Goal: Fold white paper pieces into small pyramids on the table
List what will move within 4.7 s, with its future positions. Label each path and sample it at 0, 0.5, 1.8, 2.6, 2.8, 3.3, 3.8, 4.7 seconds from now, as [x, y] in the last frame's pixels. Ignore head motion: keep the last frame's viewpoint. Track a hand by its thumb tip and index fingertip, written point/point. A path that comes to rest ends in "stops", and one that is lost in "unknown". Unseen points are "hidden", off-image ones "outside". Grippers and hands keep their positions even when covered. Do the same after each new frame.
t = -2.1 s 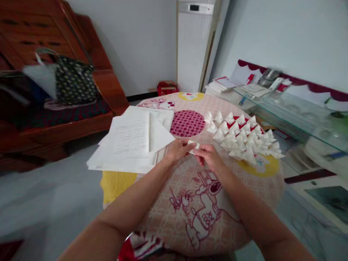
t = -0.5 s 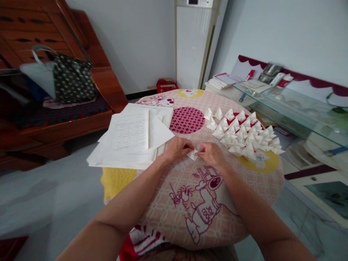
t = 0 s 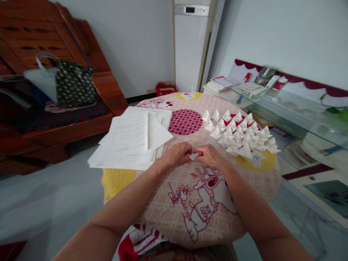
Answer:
left hand: [189, 160]/[190, 155] [189, 156]/[190, 159] [185, 152]/[184, 155] [186, 153]/[193, 155] [187, 153]/[192, 155] [188, 152]/[192, 155] [188, 151]/[191, 149] [194, 148]/[189, 154]

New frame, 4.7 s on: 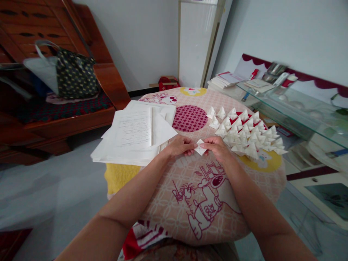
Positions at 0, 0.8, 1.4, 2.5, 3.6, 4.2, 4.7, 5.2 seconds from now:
left hand: [198, 146]/[193, 151] [200, 147]/[194, 151] [201, 144]/[192, 151] [195, 143]/[198, 142] [193, 154]/[194, 156] [193, 151]/[190, 155] stops
right hand: [199, 144]/[202, 149] [199, 144]/[201, 147] [198, 146]/[202, 150] [200, 144]/[204, 149] [203, 156]/[204, 160] [202, 154]/[205, 157] [203, 154]/[204, 157] [200, 154]/[203, 154]

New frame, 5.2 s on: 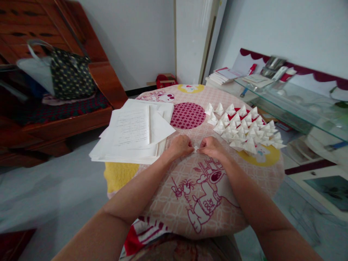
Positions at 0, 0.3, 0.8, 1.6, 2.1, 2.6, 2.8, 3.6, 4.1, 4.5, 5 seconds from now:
small folded white paper pyramid: [196, 149] [197, 149] [196, 149] [198, 144] [197, 146] [199, 145] [199, 144] [197, 140] [198, 139] [197, 141] [197, 143]
left hand: [191, 148]/[189, 150] [190, 148]/[189, 149] [192, 148]/[191, 149] [197, 147]/[191, 150] [198, 151]/[194, 153] [196, 150]/[192, 152] [196, 149]/[192, 150] [197, 137]/[195, 142] [196, 138]/[196, 141] [193, 139]/[195, 137] [191, 142]/[196, 139]
right hand: [199, 151]/[202, 151] [203, 152]/[202, 152] [199, 152]/[203, 151] [198, 146]/[201, 150] [197, 148]/[201, 150] [199, 146]/[204, 149] [200, 146]/[204, 148] [198, 141]/[200, 144] [198, 143]/[197, 136] [200, 142]/[200, 140] [200, 143]/[197, 141]

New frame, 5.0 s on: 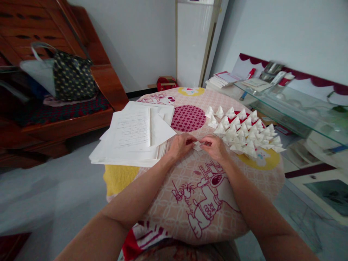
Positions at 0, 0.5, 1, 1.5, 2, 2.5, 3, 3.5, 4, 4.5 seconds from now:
left hand: [192, 145]/[196, 141] [195, 145]/[196, 145] [194, 145]/[195, 145] [191, 144]/[193, 145] [195, 142]/[193, 143] [192, 145]/[195, 142] [188, 143]/[193, 139] [192, 141]/[194, 141] [191, 141]/[192, 140] [185, 141]/[191, 141]

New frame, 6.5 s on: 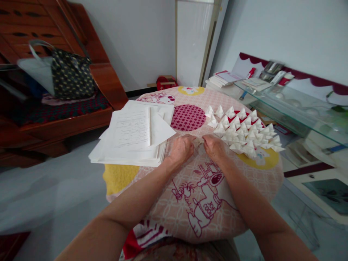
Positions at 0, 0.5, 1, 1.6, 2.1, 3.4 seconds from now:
small folded white paper pyramid: [198, 143] [198, 143] [199, 145] [198, 145] [198, 145] [268, 151]
left hand: [190, 144]/[195, 139] [191, 143]/[196, 137] [189, 144]/[196, 140] [189, 145]/[195, 141] [188, 132]/[191, 130] [188, 138]/[191, 134]
right hand: [206, 142]/[201, 142] [204, 142]/[205, 147] [209, 147]/[209, 150] [206, 145]/[206, 149] [206, 147]/[200, 141] [274, 159]/[271, 157]

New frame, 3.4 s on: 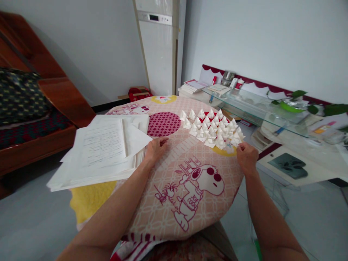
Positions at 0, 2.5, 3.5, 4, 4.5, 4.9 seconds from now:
white paper square: [135, 139] [135, 139] [132, 130] [158, 137] [163, 134] [171, 134]
left hand: [166, 143]/[168, 139] [168, 146]/[171, 142] [148, 140]/[149, 142] [149, 132]/[150, 136] [159, 133]/[155, 136] [154, 133]/[152, 125]

